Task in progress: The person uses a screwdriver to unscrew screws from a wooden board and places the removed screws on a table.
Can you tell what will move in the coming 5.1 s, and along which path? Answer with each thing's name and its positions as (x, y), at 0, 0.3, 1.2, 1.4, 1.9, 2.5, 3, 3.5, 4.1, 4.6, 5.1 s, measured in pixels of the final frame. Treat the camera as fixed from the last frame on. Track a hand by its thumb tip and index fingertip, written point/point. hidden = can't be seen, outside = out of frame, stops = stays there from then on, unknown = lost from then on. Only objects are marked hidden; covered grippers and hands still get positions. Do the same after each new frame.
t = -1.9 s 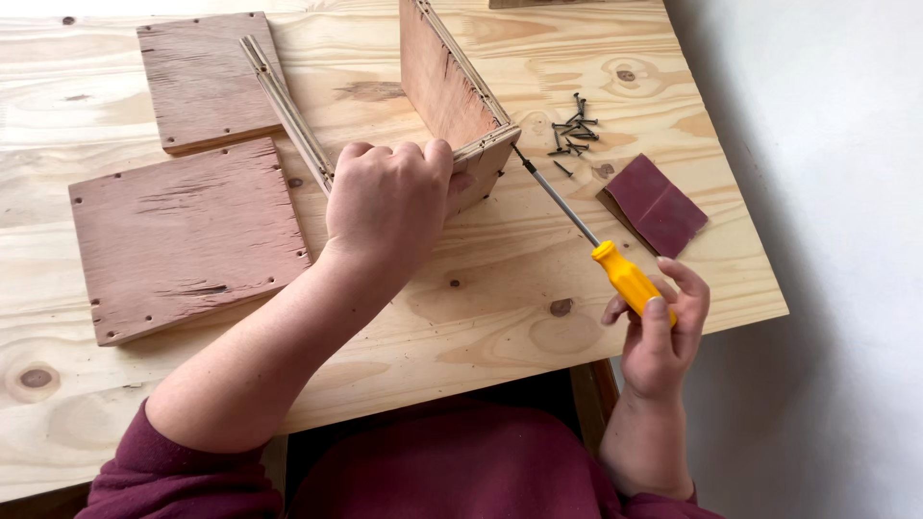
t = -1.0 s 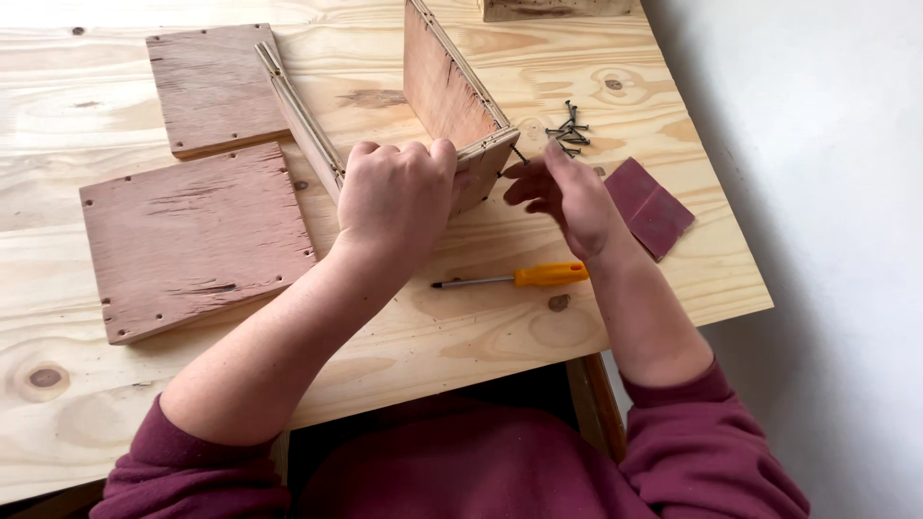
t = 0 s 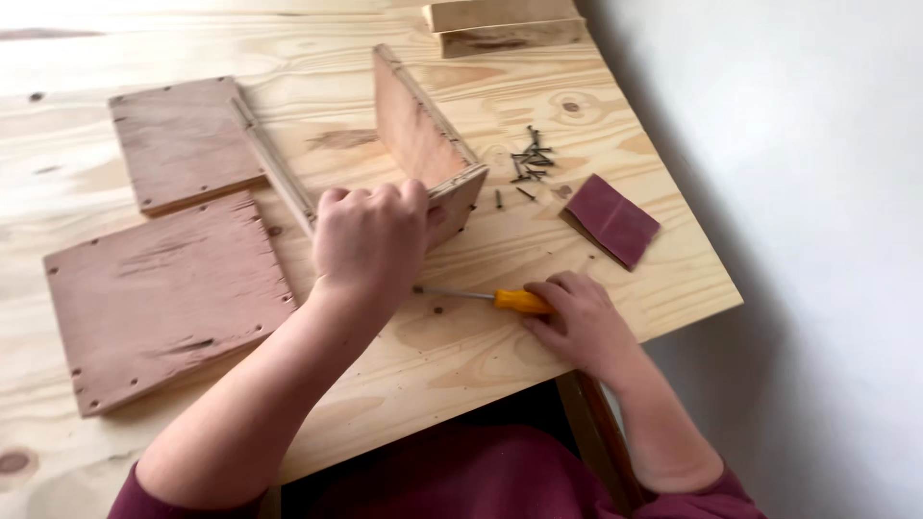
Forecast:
yellow-handled screwdriver: (498, 298) (548, 286) (540, 282) (539, 280) (536, 284) (540, 268) stops
right hand: (526, 331)/(531, 295) (561, 318)/(577, 296) (546, 319)/(565, 297) (550, 316)/(566, 296) (566, 315)/(567, 292) (576, 303)/(584, 281) (569, 311)/(581, 282) (564, 319)/(592, 282) (574, 317)/(594, 286) (568, 318)/(593, 292) (585, 318)/(597, 288)

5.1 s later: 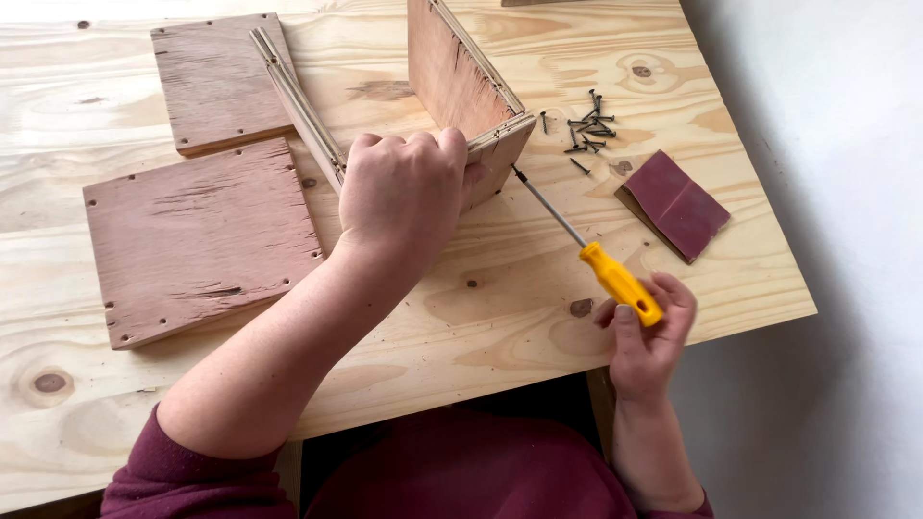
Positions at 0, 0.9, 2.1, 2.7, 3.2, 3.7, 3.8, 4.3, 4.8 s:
yellow-handled screwdriver: (590, 251) (595, 248) (585, 258) (582, 261) (591, 251) (591, 253) (590, 253) (577, 276) (538, 281)
right hand: (632, 309)/(649, 277) (645, 309)/(660, 272) (637, 312)/(639, 278) (643, 322)/(633, 283) (635, 309)/(650, 282) (628, 306)/(645, 279) (629, 310)/(647, 277) (628, 319)/(633, 290) (555, 159)/(543, 173)

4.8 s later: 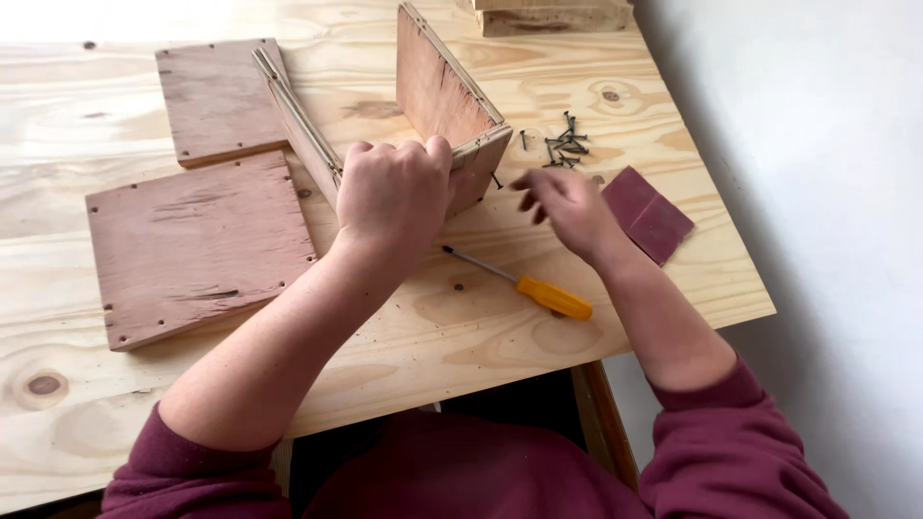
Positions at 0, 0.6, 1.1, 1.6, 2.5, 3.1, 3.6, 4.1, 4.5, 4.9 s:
yellow-handled screwdriver: (522, 284) (522, 284) (522, 284) (522, 284) (541, 276) (535, 266) (532, 269) (553, 242) (557, 245) (559, 236)
L-shaped plywood assembly: (395, 174) (399, 178) (402, 175) (400, 176) (397, 171) (395, 171) (395, 171) (367, 148) (381, 156) (371, 145)
plywood side panel: (443, 87) (434, 88) (425, 89) (429, 90) (427, 94) (428, 94) (424, 95) (391, 97) stops
dark screw: (496, 180) (498, 183) (496, 186) (501, 197) (557, 173) stops
dark screw: (480, 200) (480, 200) (480, 200) (480, 200) (480, 200) (479, 201) (478, 202) (497, 163) (499, 173) (500, 160)
left hand: (455, 176)/(431, 169) (457, 178)/(430, 173) (456, 176)/(431, 172) (459, 178)/(429, 174) (453, 174)/(426, 174) (456, 176)/(426, 169) (455, 174)/(425, 171) (434, 138)/(388, 148) (454, 150)/(411, 164) (432, 135)/(388, 150)
right hand: (533, 168)/(522, 182) (485, 192)/(510, 205) (486, 207)/(500, 196) (510, 208)/(527, 217) (542, 297)/(554, 279) (536, 286)/(550, 270) (533, 286)/(545, 272) (588, 278)/(586, 254) (600, 266)/(590, 267) (595, 268)/(600, 263)

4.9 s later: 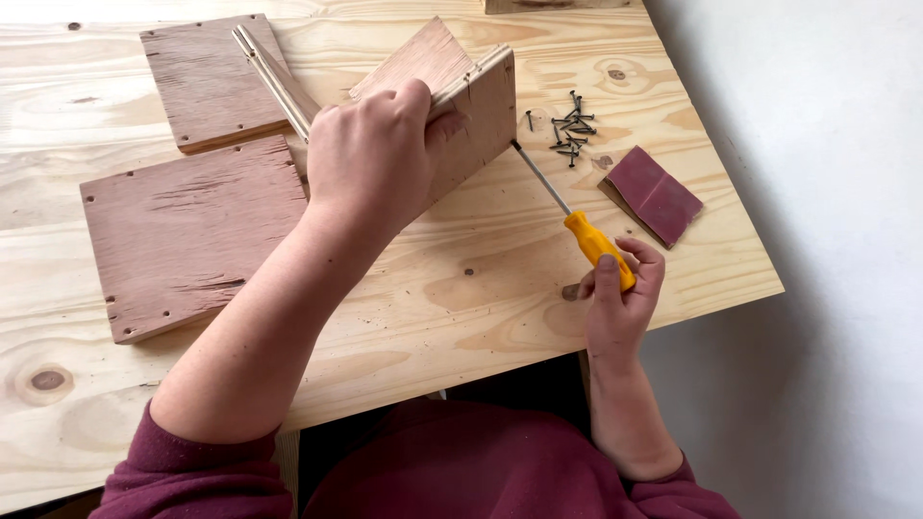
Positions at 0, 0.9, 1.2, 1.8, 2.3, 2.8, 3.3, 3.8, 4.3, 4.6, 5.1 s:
L-shaped plywood assembly: (385, 128) (383, 120) (387, 122) (385, 120) (382, 120) (380, 119) (381, 119) (378, 110) (381, 114) stops
left hand: (448, 117)/(403, 133) (448, 115)/(402, 128) (444, 118)/(405, 131) (453, 114)/(402, 127) (447, 115)/(403, 125) (449, 114)/(400, 124) (452, 115)/(402, 124) (443, 103)/(394, 113) (440, 110)/(397, 121) stops
right hand: (614, 252)/(618, 246) (608, 257)/(619, 243) (609, 259)/(633, 245) (618, 253)/(624, 241) (631, 260)/(625, 233) (604, 259)/(628, 236) (610, 259)/(631, 241) (600, 254)/(610, 241) (604, 258)/(628, 241) (612, 263)/(631, 238) (643, 261)/(618, 238)

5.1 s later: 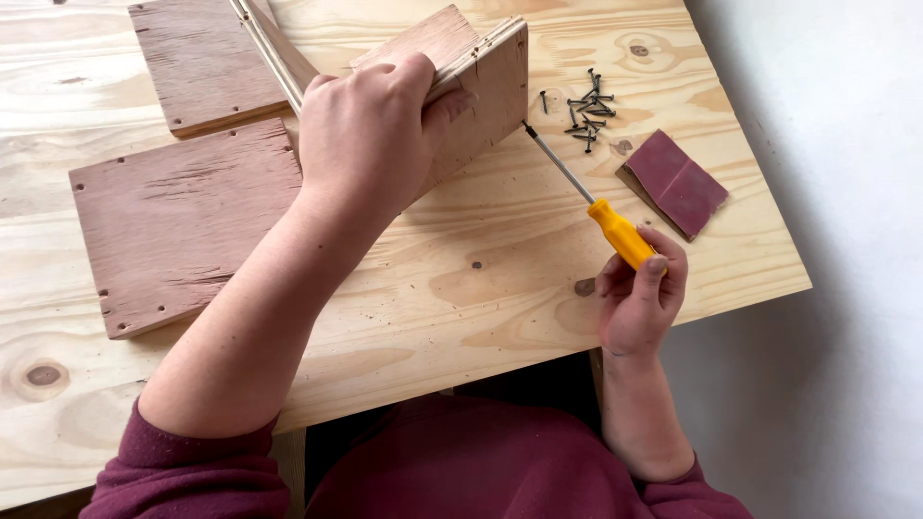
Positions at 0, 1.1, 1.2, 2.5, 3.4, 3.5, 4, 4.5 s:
L-shaped plywood assembly: (385, 102) (378, 89) (378, 93) (377, 88) (377, 88) (375, 85) (371, 82) (377, 87)
dark screw: (526, 125) (528, 108) (527, 114) (530, 110) (526, 112) (527, 109) (526, 103) (526, 113)
left hand: (456, 95)/(405, 110) (440, 80)/(397, 95) (441, 84)/(397, 97) (444, 77)/(394, 96) (447, 80)/(394, 96) (444, 80)/(393, 95) (442, 75)/(391, 92) (443, 83)/(394, 98)
right hand: (665, 261)/(638, 235) (631, 253)/(649, 233) (628, 254)/(648, 229) (649, 250)/(636, 229) (633, 254)/(640, 231) (608, 262)/(643, 241) (624, 257)/(636, 236) (636, 262)/(634, 231)

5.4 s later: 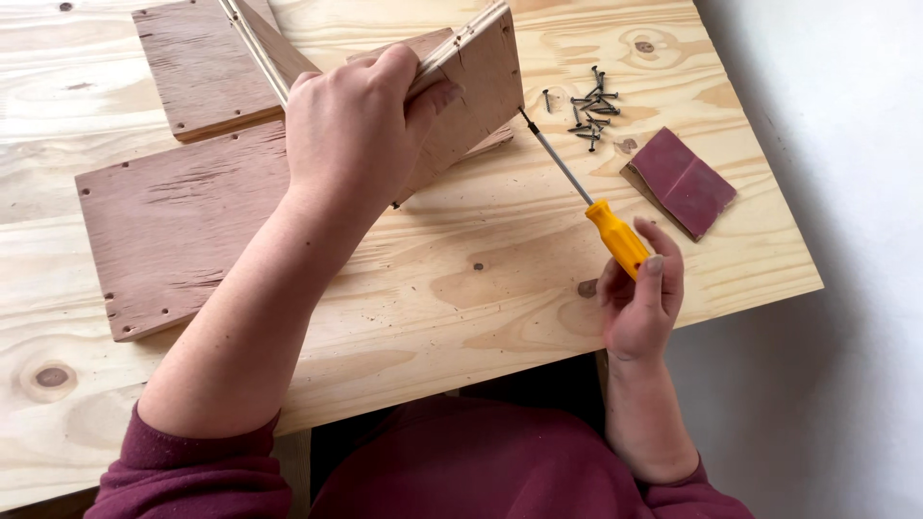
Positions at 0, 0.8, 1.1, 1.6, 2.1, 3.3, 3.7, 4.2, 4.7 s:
yellow-handled screwdriver: (597, 211) (592, 208) (568, 258) (563, 260) (563, 260) (563, 260) (565, 269) (577, 279) (569, 276)
L-shaped plywood assembly: (375, 91) (371, 89) (362, 87) (374, 93) (386, 102) (374, 109) (405, 126) (405, 151) (405, 154)
dark screw: (526, 117) (525, 108) (524, 107) (527, 105) (505, 160) (579, 132) hidden hidden hidden
left hand: (444, 86)/(392, 102) (438, 85)/(388, 98) (429, 77)/(377, 96) (440, 92)/(392, 89) (450, 106)/(402, 104) (434, 115)/(397, 105) (373, 154)/(352, 203) (359, 207)/(367, 239) (350, 204)/(365, 229)
right hand: (651, 257)/(645, 221) (644, 259)/(650, 229) (615, 292)/(618, 265) (540, 107)/(514, 135) (522, 118)/(515, 134) (582, 138)/(592, 142) (581, 291)/(588, 258) (581, 305)/(588, 267) (579, 299)/(584, 265)

